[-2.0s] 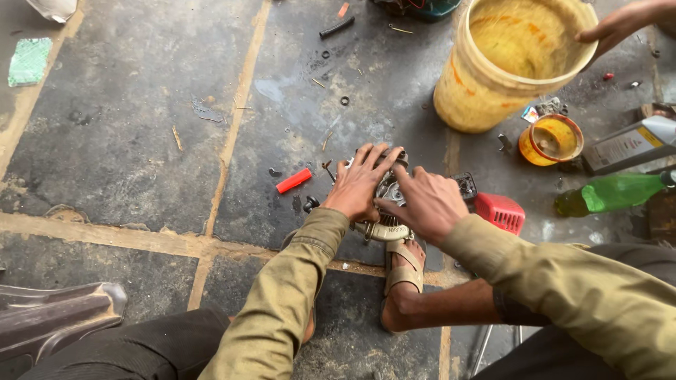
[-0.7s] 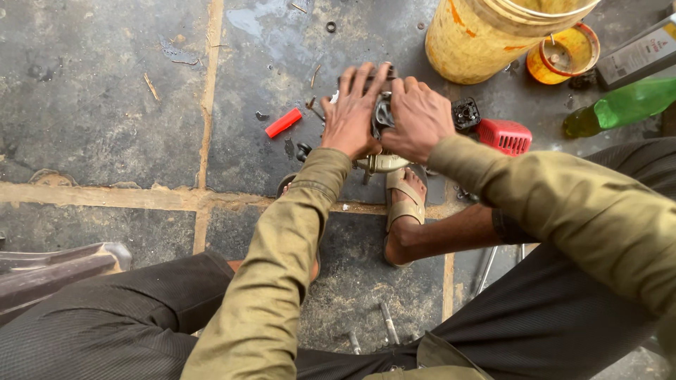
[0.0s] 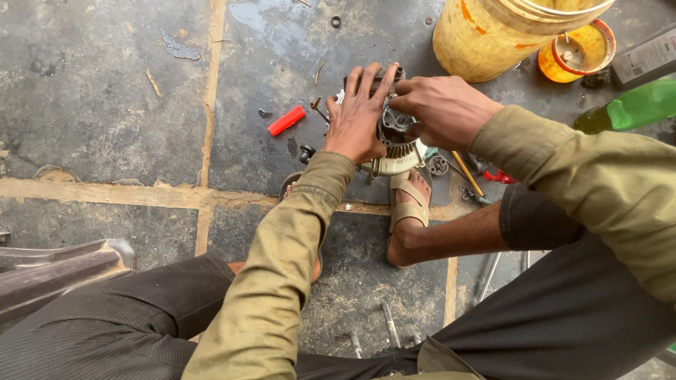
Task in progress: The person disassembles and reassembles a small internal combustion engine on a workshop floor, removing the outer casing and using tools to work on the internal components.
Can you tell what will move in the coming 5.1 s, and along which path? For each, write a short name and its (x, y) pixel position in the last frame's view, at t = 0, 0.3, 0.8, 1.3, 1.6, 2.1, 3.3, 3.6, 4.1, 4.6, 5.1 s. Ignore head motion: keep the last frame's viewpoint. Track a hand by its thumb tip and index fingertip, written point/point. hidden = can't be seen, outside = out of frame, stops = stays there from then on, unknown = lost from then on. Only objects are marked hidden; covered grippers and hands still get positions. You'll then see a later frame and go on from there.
small metal engine: (391, 132) (393, 130) (395, 123) (395, 128) (394, 130) (398, 128) (382, 133) (382, 134) (380, 126) (375, 129) (380, 131)
left hand: (380, 154)/(396, 65) (381, 153)/(394, 64) (382, 152)/(391, 65) (379, 154)/(393, 66) (379, 157)/(392, 68) (383, 152)/(397, 65) (377, 159)/(387, 68) (370, 156)/(384, 77) (374, 145)/(380, 66) stops
right hand: (404, 136)/(392, 107) (404, 135)/(389, 101) (467, 188)/(382, 157) (451, 242)/(400, 213) (450, 263)/(407, 231) (594, 232)/(553, 227) (401, 207)/(406, 200) (383, 186)/(377, 167) (375, 130)/(386, 93) (390, 131)/(385, 100) (402, 137)/(395, 131)

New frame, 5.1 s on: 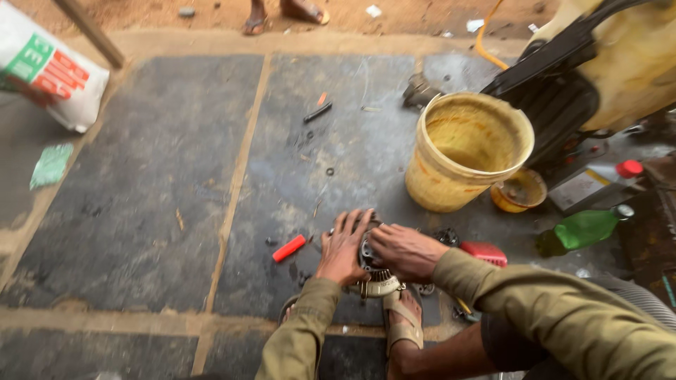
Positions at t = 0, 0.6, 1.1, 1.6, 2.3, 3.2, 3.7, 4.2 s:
small metal engine: (371, 261) (368, 269) (366, 277) (371, 274) (374, 263) (373, 258) stops
left hand: (366, 278)/(368, 210) (360, 282)/(378, 218) (359, 288)/(383, 221) (357, 280)/(385, 222) (352, 279)/(384, 216) (358, 274)/(382, 215) (353, 271)/(380, 213) (362, 278)/(371, 210)
right hand: (390, 266)/(383, 260) (370, 276)/(378, 248) (375, 284)/(369, 256) (402, 277)/(377, 273) (417, 329)/(409, 302) outside (426, 329)/(429, 310) (397, 282)/(402, 266)

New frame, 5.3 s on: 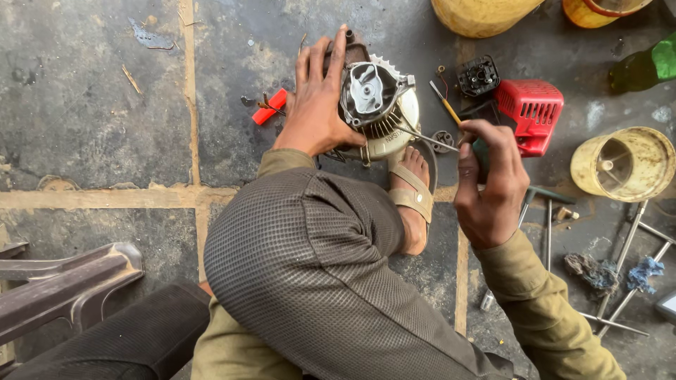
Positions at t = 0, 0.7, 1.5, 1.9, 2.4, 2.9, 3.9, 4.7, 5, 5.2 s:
small metal engine: (370, 102) (370, 103) (365, 100) (368, 101) (358, 112) (360, 105) (333, 134) (334, 87) (334, 87) (346, 94)
teal-handled T-shaped key wrench: (473, 153) (441, 149) (441, 141) (423, 164) (403, 146) (425, 138) (495, 237) (526, 212) stops
left hand: (364, 146)/(340, 32) (361, 145)/(344, 36) (360, 143)/(334, 33) (362, 144)/(332, 35) (359, 146)/(332, 41) (371, 144)/(332, 39) (326, 131)/(315, 80) (323, 66)/(318, 70) (320, 67)/(314, 71) (338, 78)/(326, 56)
right hand: (467, 144)/(469, 126) (440, 136)/(437, 120) (412, 121)/(424, 94) (425, 119)/(447, 79) (417, 147)/(414, 140) (419, 137)/(440, 140) (448, 230)/(438, 204) (457, 203)/(454, 172) (456, 203)/(452, 175) (457, 204)/(450, 180)

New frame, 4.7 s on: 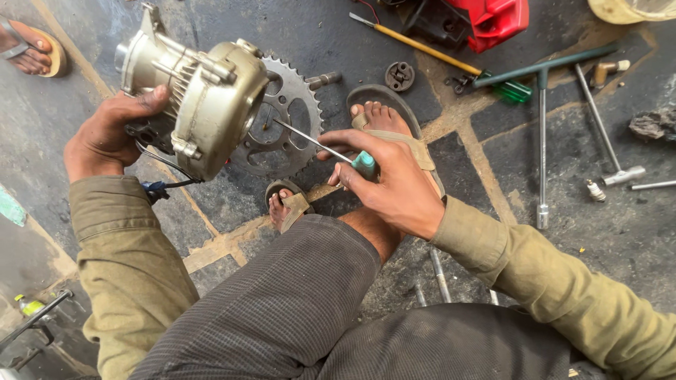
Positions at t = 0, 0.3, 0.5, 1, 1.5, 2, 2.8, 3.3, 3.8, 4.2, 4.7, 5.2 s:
small metal engine: (195, 100) (199, 99) (215, 99) (223, 114) (216, 130) (214, 117) (222, 122) (220, 119) (219, 117) (223, 118) (223, 119) (212, 121)
teal-handled T-shaped key wrench: (361, 164) (360, 165) (361, 166) (371, 152) (304, 112) (289, 109) (241, 129) (236, 156) (211, 159) (213, 123) (178, 69) (127, 106)
left hand: (160, 91)/(172, 93) (161, 92)/(171, 96) (179, 95)/(180, 71) (210, 137)/(169, 57) (235, 178)/(175, 64) (222, 150)/(180, 58) (219, 157)/(176, 46) (223, 155)/(175, 43) (227, 157)/(173, 46) (221, 150)/(177, 48) (223, 152)/(178, 48) (221, 158)/(170, 52)
right hand: (337, 170)/(319, 136) (335, 170)/(318, 140) (337, 170)/(319, 147) (355, 156)/(346, 141) (306, 119)/(299, 101) (293, 126)/(284, 111) (268, 126)/(260, 112) (282, 142)/(258, 126) (252, 143)/(239, 135) (247, 109)/(245, 105) (220, 78)/(227, 62) (129, 52)/(172, 42)

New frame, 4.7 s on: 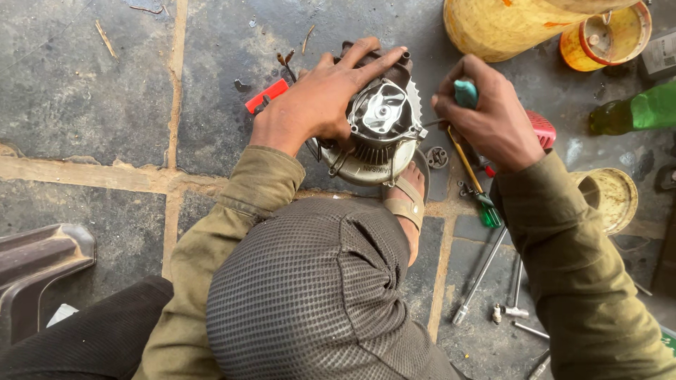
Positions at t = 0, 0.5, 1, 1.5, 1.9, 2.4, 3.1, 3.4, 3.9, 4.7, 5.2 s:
small metal engine: (375, 123) (374, 121) (371, 125) (371, 131) (374, 127) (375, 126) (375, 129) (380, 133) (382, 142) (372, 133) (377, 127)
teal-handled T-shaped key wrench: (464, 95) (444, 100) (440, 93) (437, 87) (451, 185) stops
left hand: (338, 143)/(402, 53) (343, 150)/(402, 53) (352, 154)/(381, 46) (359, 150)/(386, 50) (354, 150)/(390, 48) (355, 152)/(389, 43) (353, 156)/(391, 47) (356, 158)/(399, 52) (350, 148)/(396, 57) (356, 151)/(401, 51) (358, 149)/(398, 43)
right hand: (431, 106)/(444, 100) (440, 53)/(439, 61) (372, 109)/(424, 106) (374, 125)/(435, 145) (385, 128)/(422, 97) (380, 127)/(419, 98) (382, 121)/(411, 106) (399, 131)/(403, 100) (415, 104)/(352, 113) (372, 130)/(402, 88) (386, 121)/(400, 70)

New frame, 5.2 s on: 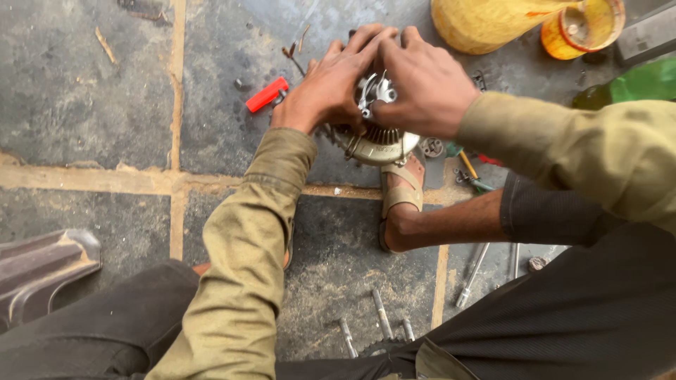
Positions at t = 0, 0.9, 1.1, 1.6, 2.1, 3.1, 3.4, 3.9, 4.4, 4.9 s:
teal-handled T-shaped key wrench: (451, 149) (494, 155) (464, 145) (446, 113) (445, 99) (450, 106) (458, 114) (469, 127) stops
left hand: (356, 133)/(391, 30) (355, 133)/(383, 31) (352, 127)/(388, 30) (355, 130)/(385, 32) (351, 125)/(386, 25) (355, 133)/(389, 32) (359, 132)/(392, 30) (364, 117)/(393, 29) (361, 128)/(393, 30) (355, 130)/(393, 30)
right hand: (384, 101)/(395, 53) (472, 152)/(485, 139) (446, 143)/(454, 129) (432, 122)/(449, 96) (438, 110)/(446, 86) (422, 106)/(453, 100) (374, 106)/(423, 93) (372, 100)/(415, 89) (384, 113)/(399, 79) (404, 117)/(385, 78)

